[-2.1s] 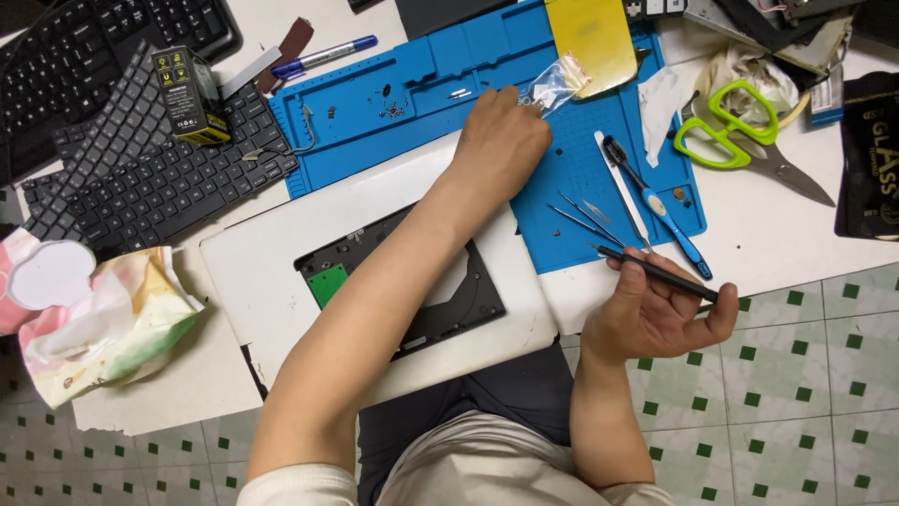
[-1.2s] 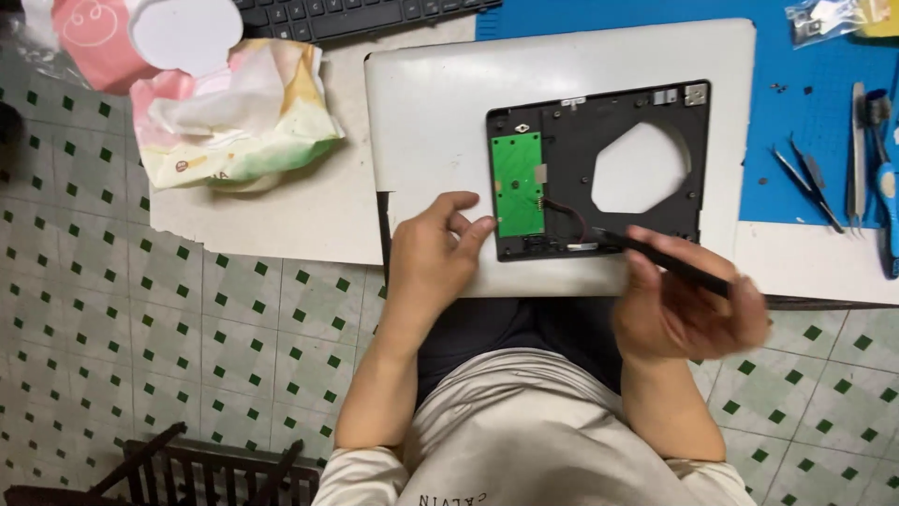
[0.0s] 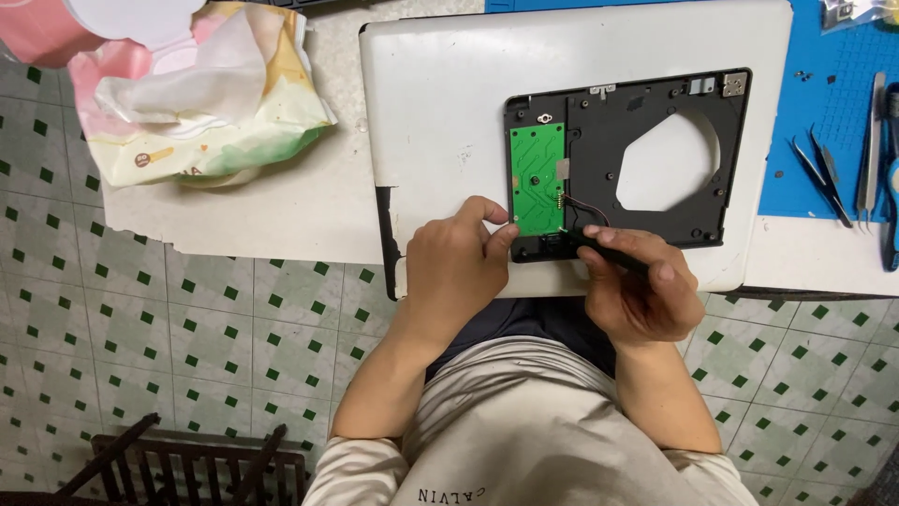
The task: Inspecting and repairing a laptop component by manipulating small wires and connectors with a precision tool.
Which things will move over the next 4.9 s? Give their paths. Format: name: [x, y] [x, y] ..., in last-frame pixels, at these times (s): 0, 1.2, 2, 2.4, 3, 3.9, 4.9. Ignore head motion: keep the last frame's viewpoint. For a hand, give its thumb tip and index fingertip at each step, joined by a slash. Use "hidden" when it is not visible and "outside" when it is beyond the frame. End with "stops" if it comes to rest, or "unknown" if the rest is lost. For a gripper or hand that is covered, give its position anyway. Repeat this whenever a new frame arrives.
black precision screwdriver: [615, 256] [600, 251] [597, 257] [596, 252] [606, 255] [630, 255] outside
left hand: [511, 231]/[499, 226] [509, 231]/[497, 226] [508, 231]/[497, 228] [508, 233]/[496, 226] [508, 232]/[498, 226] [516, 238]/[506, 214] [817, 34]/[821, 44]
right hand: [586, 251]/[660, 268] [576, 244]/[633, 258] [577, 255]/[624, 264] [577, 253]/[639, 263] [588, 249]/[660, 267] [604, 250]/[706, 264] [895, 246]/outside

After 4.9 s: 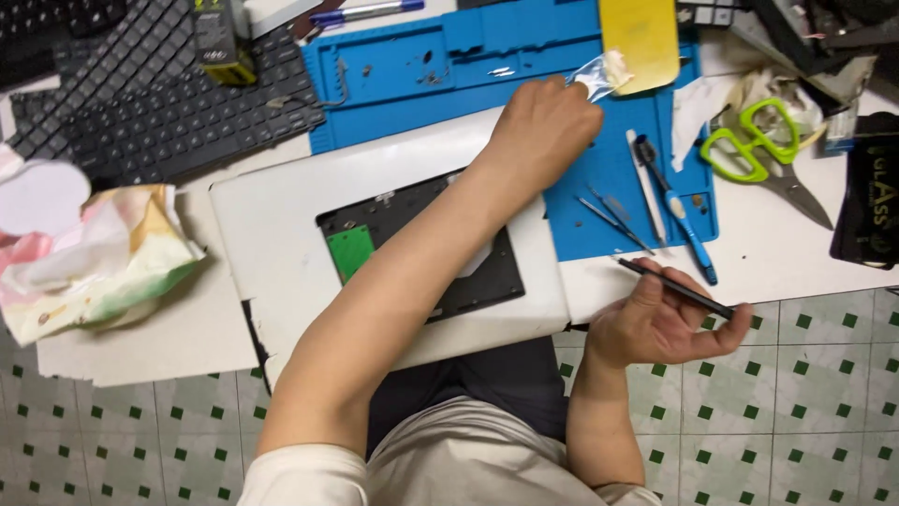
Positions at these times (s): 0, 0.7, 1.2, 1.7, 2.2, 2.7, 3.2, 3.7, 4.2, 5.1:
black plastic casing with green circuit board: [419, 253] [419, 253] [419, 253] [419, 253] [425, 251] [428, 251] [431, 251] [434, 251] [439, 251] [442, 250]
black precision screwdriver: [677, 287] [679, 282] [610, 332] [380, 324] [376, 321] [342, 319] [349, 319] [352, 317] [355, 320] [348, 323]
left hand: [566, 124]/[571, 130] [554, 133]/[573, 125] [279, 253]/[287, 237] [336, 317]/[343, 301] [348, 313]/[353, 304] [349, 314]/[350, 306] [347, 316]/[349, 306] stops
right hand: [665, 275]/[750, 315] [661, 268]/[749, 303] [594, 320]/[676, 365] [375, 319]/[401, 322] [374, 318]/[386, 319] [354, 320]/[330, 326] [361, 317]/[339, 324] [362, 313]/[350, 315] [365, 318]/[352, 322] [357, 323]/[346, 327]

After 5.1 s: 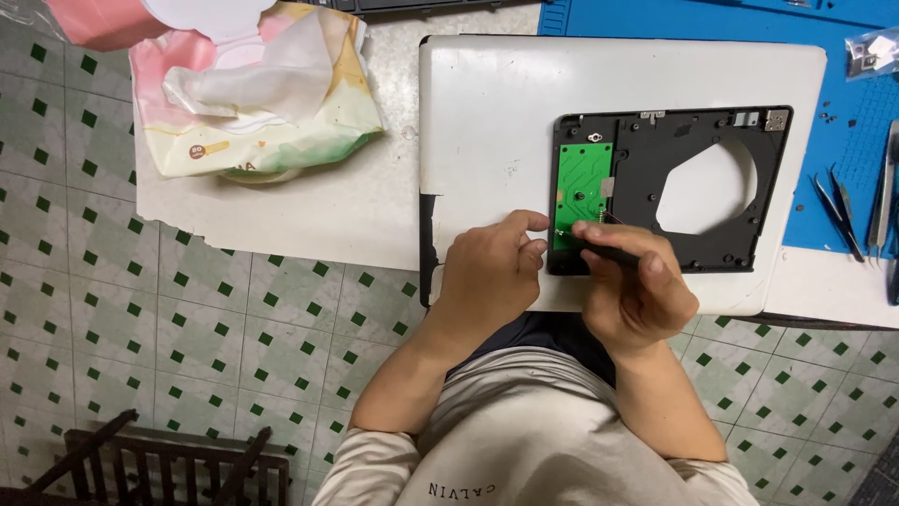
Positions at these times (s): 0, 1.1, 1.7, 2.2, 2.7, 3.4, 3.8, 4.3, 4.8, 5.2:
black precision screwdriver: [605, 252] [614, 245] [633, 247] [845, 315] [893, 270] [898, 269] outside [771, 254] [762, 248] [760, 247]
left hand: [537, 240]/[544, 228] [540, 237]/[544, 219] [556, 241]/[565, 223] [630, 216]/[634, 208] [861, 87]/[846, 101] [862, 75]/[874, 84] [761, 72]/[784, 58] [616, 222]/[565, 171] [623, 207]/[586, 139] [589, 218]/[574, 135]
right hand: [582, 251]/[651, 259] [589, 243]/[669, 243] [603, 246]/[703, 240] [809, 294]/outside [887, 258]/outside [889, 258]/outside [885, 261]/outside [751, 248]/[823, 239] [737, 244]/[802, 234] [734, 243]/[796, 231]

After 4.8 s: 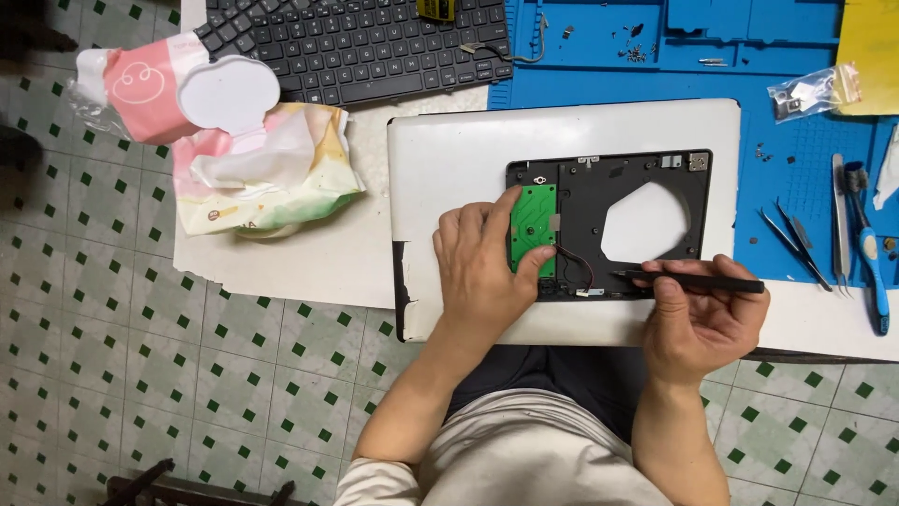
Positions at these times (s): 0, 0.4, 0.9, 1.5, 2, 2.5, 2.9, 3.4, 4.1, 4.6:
black plastic casing with green circuit board: [605, 226] [603, 227] [604, 228] [617, 229] [664, 249] [615, 231] [570, 235] [565, 240] [577, 240] [578, 241]
black precision screwdriver: [691, 280] [689, 278] [685, 277] [693, 279] [706, 310] [614, 284] [734, 243] [774, 221] [765, 222] [765, 222]
black curved-tip tweezers: [796, 245] [796, 245] [796, 245] [796, 245] [796, 245] [796, 245] [796, 245] [793, 237] [788, 227] [768, 248]
left hand: [552, 247]/[513, 192] [534, 259]/[511, 188] [528, 260]/[510, 195] [536, 257]/[516, 203] [554, 282]/[544, 247] [550, 273]/[526, 220] [516, 266]/[482, 209] [511, 263]/[480, 206] [519, 263]/[487, 208] [511, 256]/[485, 198]
right hand: [666, 277]/[719, 265] [663, 275]/[714, 262] [659, 273]/[708, 261] [667, 276]/[712, 263] [679, 310]/[682, 283] [588, 269]/[580, 252] [730, 262]/[733, 220] [777, 230]/[780, 212] [804, 250]/[806, 242] [748, 261]/[757, 243]

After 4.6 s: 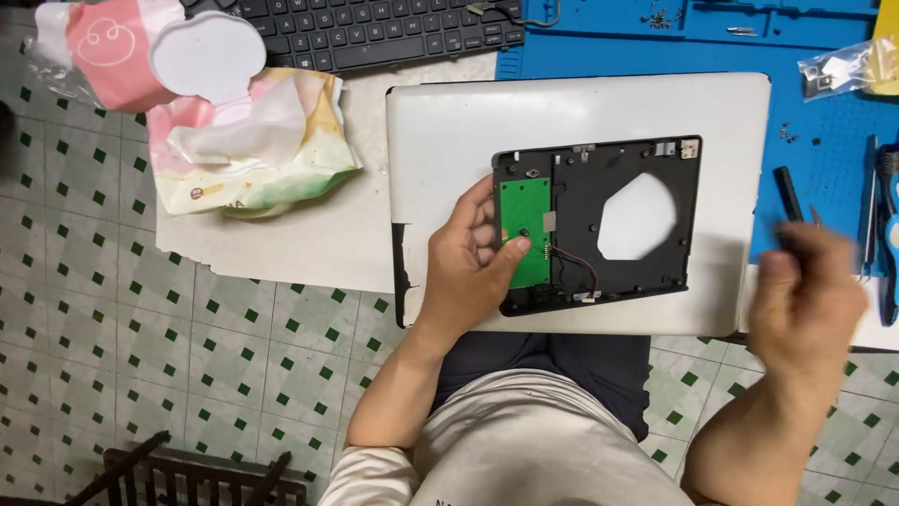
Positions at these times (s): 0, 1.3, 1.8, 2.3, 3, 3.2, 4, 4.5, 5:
black curved-tip tweezers: [798, 236] [571, 242] [569, 246] [573, 242] [568, 245] [554, 245] [894, 237] [879, 242] [833, 231]
right hand: [774, 250]/[784, 230] [585, 253]/[585, 225] [590, 250]/[600, 238] [587, 247]/[599, 236] [580, 238]/[561, 218] [570, 238]/[560, 226] [857, 238]/[871, 220] [843, 237]/[863, 262] [800, 234]/[848, 217]

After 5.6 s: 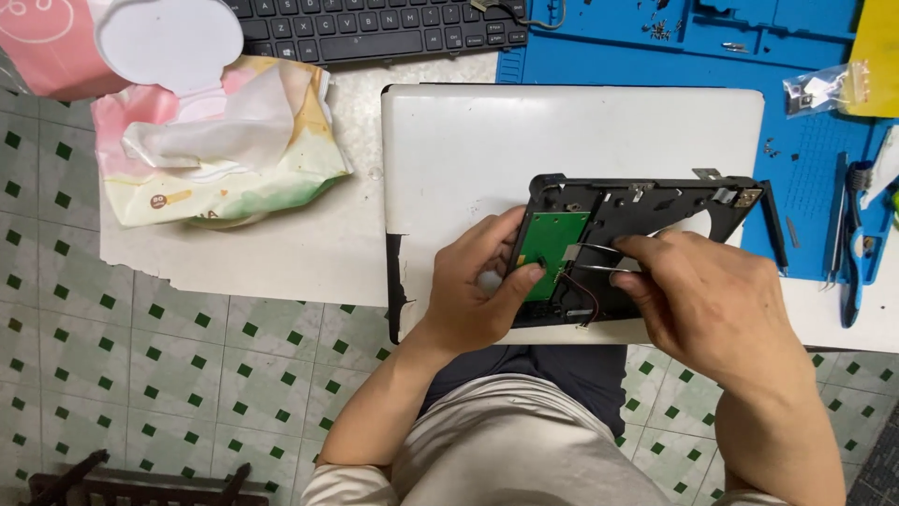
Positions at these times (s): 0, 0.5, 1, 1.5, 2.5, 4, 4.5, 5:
black plastic casing with green circuit board: [628, 250] [632, 256] [623, 255] [609, 254] stops
black curved-tip tweezers: [607, 259] [608, 261] [611, 253] [613, 246] [597, 235] stops
left hand: [536, 265]/[534, 211] [537, 271]/[532, 214] [535, 266]/[528, 208] [538, 255]/[533, 196] [540, 249]/[532, 190] stops
right hand: [620, 272]/[628, 246] [620, 272]/[627, 249] [626, 262]/[644, 253] [628, 255]/[627, 239] [626, 234]/[632, 228] [633, 238]/[632, 226] [630, 233]/[628, 226] [639, 231]/[640, 239]

